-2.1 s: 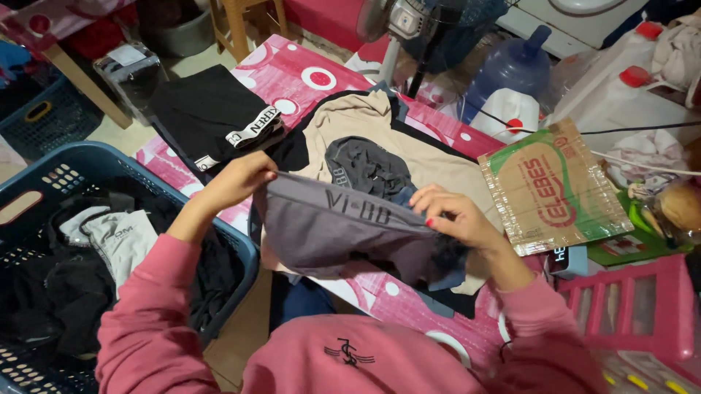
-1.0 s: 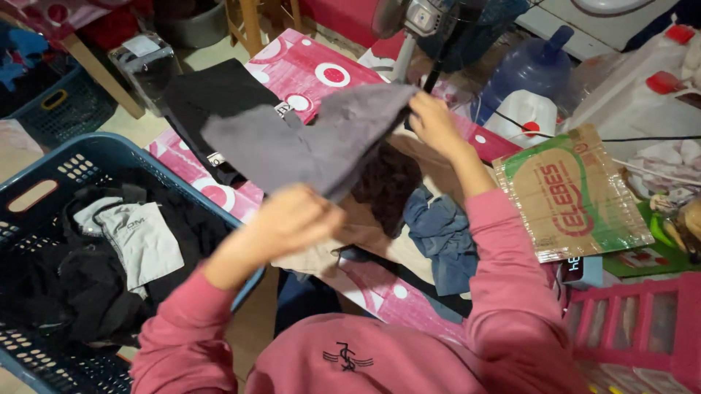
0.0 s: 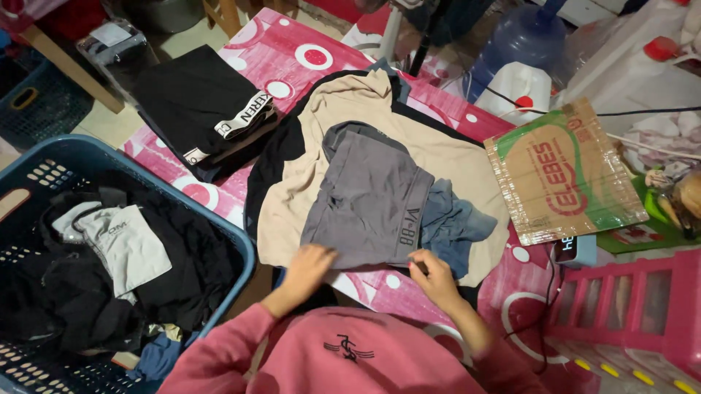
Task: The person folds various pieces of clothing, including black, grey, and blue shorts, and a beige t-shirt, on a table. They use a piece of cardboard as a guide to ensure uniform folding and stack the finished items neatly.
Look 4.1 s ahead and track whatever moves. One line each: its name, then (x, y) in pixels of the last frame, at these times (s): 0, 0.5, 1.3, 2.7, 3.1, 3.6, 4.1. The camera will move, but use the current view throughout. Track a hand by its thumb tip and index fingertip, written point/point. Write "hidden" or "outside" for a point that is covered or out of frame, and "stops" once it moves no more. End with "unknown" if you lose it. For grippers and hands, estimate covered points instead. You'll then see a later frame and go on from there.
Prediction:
light grey boxer shorts: (367, 206) (377, 202) (375, 200) (315, 209) (315, 212) (276, 159) (210, 107)
left hand: (325, 269)/(335, 253) (341, 155)/(342, 151) (347, 158)/(344, 156) (259, 198)/(248, 194) (291, 223)/(281, 200) (231, 177)/(211, 131) (163, 124)/(144, 114)
right hand: (409, 267)/(413, 262) (436, 195)/(437, 185) (425, 197)/(427, 195) (332, 278)/(338, 272) (351, 204)/(357, 195) (328, 154)/(320, 140) (248, 111)/(243, 108)

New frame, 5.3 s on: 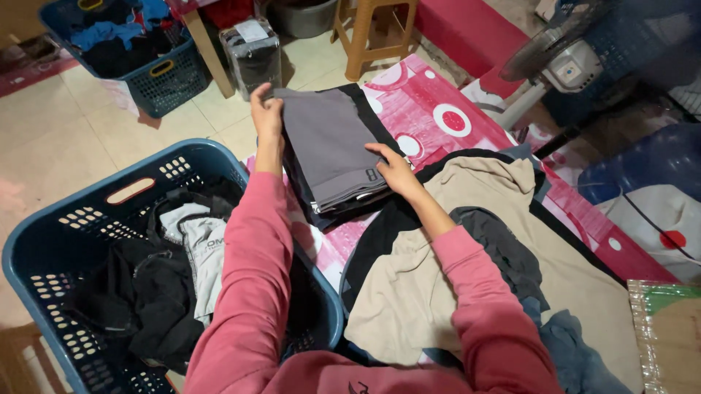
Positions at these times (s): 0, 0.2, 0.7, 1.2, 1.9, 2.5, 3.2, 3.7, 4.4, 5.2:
light grey boxer shorts: (329, 144) (327, 143) (328, 144) (328, 148) (330, 147) (329, 153) (329, 152) (331, 156) (329, 142) (343, 134)
left hand: (282, 99)/(268, 83) (281, 115)/(271, 101) (310, 168)/(286, 151) (313, 193)/(297, 168) (309, 202)/(302, 190) (315, 199)/(302, 183) (313, 192)/(308, 182) (313, 200)/(308, 187) (276, 119)/(267, 108) (353, 139)/(352, 118)
right hand: (378, 165)/(365, 145) (375, 164)/(363, 146) (379, 167)/(366, 149) (375, 174)/(365, 151) (322, 211)/(321, 202) (375, 196)/(377, 180) (384, 194)/(370, 180) (385, 196)/(375, 185) (321, 218)/(304, 200) (364, 172)/(363, 153)

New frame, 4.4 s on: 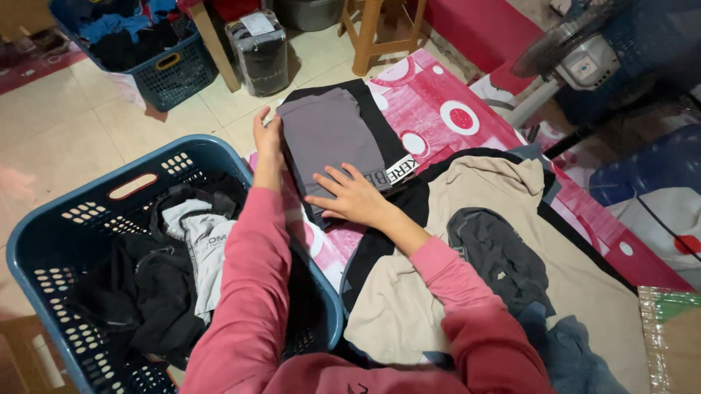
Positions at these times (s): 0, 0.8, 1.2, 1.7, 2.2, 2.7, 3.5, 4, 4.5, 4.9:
light grey boxer shorts: (331, 140) (345, 132) stops
blue boxer shorts: (570, 352) (570, 352) (570, 352) (570, 352) (562, 344) (584, 356) (534, 355) (487, 352) (545, 347) (535, 361)
left hand: (278, 116)/(269, 105) (356, 136)/(354, 115) (308, 164)/(295, 156) (342, 182)/(327, 157) (368, 163)/(370, 139) (506, 332)/(537, 318) (474, 285)/(472, 287) (496, 286)/(468, 269) (459, 286)/(467, 298) (461, 286)/(504, 312)
right hand: (322, 216)/(305, 198) (366, 171)/(365, 151) (384, 157)/(386, 142) (523, 262)/(540, 247) (550, 310)/(578, 299) (537, 344)/(550, 346) outside (526, 319)/(529, 321) (652, 361)/(637, 347) (590, 352)/(608, 334)

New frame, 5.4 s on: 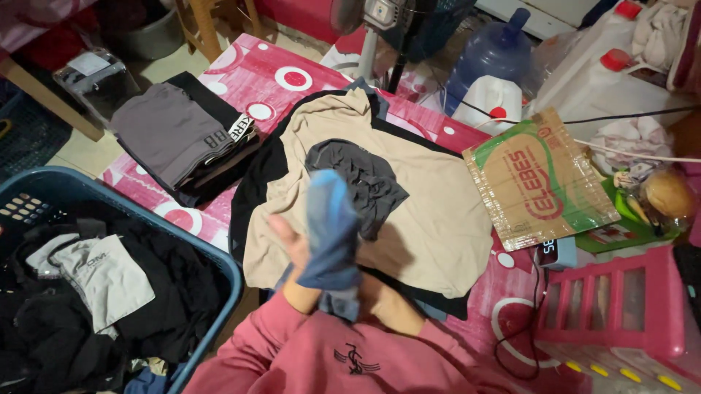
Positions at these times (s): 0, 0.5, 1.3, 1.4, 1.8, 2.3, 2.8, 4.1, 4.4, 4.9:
blue boxer shorts: (331, 241) (403, 232) (379, 196) (381, 200) (400, 252) (440, 234) (409, 207) (372, 225) (373, 228) (367, 251)
left hand: (277, 217)/(335, 186) (377, 254)/(379, 217) (319, 222)/(315, 217) (313, 211)/(310, 207) (313, 194)/(309, 191) (337, 266)/(344, 259) (320, 208)/(328, 206) (296, 198)/(299, 186) (298, 171)/(300, 159) (363, 207)/(365, 193)
right hand: (362, 274)/(349, 270) (445, 219)/(409, 207) (454, 192)/(453, 180) (464, 192)/(467, 181) (513, 207)/(521, 199) (518, 165)/(525, 156) (522, 160)/(515, 152) (517, 187)/(524, 188) (485, 176)/(492, 173) (377, 206)/(380, 199)

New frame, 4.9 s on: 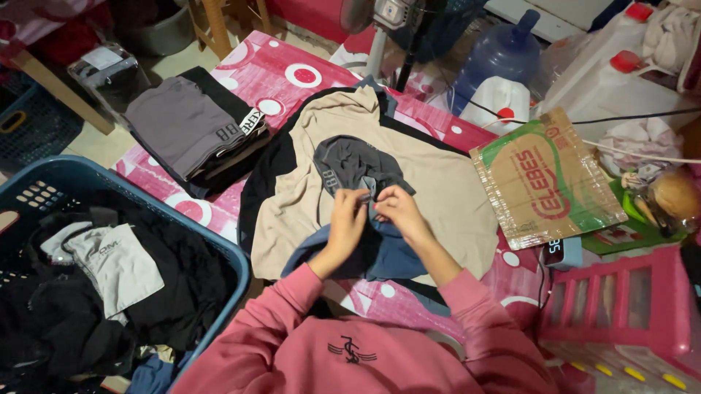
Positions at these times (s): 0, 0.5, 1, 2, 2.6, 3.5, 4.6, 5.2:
blue boxer shorts: (367, 250) (363, 252) (363, 258) (316, 209) (337, 181) (243, 132) (185, 136) (170, 156)
left hand: (363, 206)/(366, 193) (358, 224)/(360, 203) (359, 237)/(364, 219) (362, 260)/(365, 250) (325, 207)/(323, 190) (176, 176)/(181, 173) (201, 204)/(202, 206) (185, 210)/(191, 219)
right hand: (377, 205)/(380, 199) (381, 192)/(375, 189) (366, 200)/(368, 193) (372, 249)/(366, 233) (360, 160)/(357, 158) (323, 116)/(324, 116) (132, 77)/(127, 74) (114, 131)/(115, 133)

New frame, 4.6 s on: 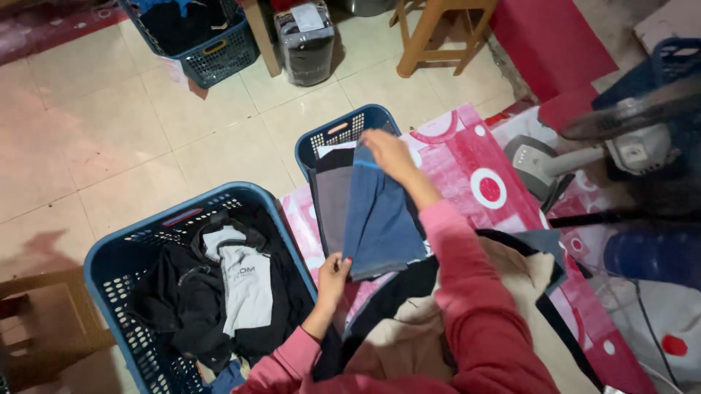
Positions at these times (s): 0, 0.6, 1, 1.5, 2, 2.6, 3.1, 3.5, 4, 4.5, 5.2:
blue boxer shorts: (379, 219) (351, 213) (348, 215) (358, 202) (365, 203) (382, 205) stops
dark grey boxer shorts: (495, 330) (495, 330) (495, 330) (495, 330) (495, 330) (495, 330) (485, 325) (501, 351) (522, 349) (536, 310) (562, 300)
left hand: (351, 259)/(350, 258) (338, 263)/(339, 272) (338, 262)/(333, 279) (323, 150)/(319, 143) (323, 157)/(321, 148) (375, 218)/(378, 195) (440, 284)/(438, 276) (474, 308)/(473, 304) (444, 247)/(451, 242) (441, 301)/(443, 291) (486, 199)/(487, 192)
right hand: (367, 142)/(364, 135) (316, 154)/(317, 154) (319, 156)/(322, 153) (367, 144)/(374, 148) (378, 193)/(386, 171) (486, 305)/(495, 298) (508, 344)/(522, 341) (507, 305)/(512, 280) (567, 333)/(551, 327) (561, 293)/(570, 283) (625, 285)/(633, 283)

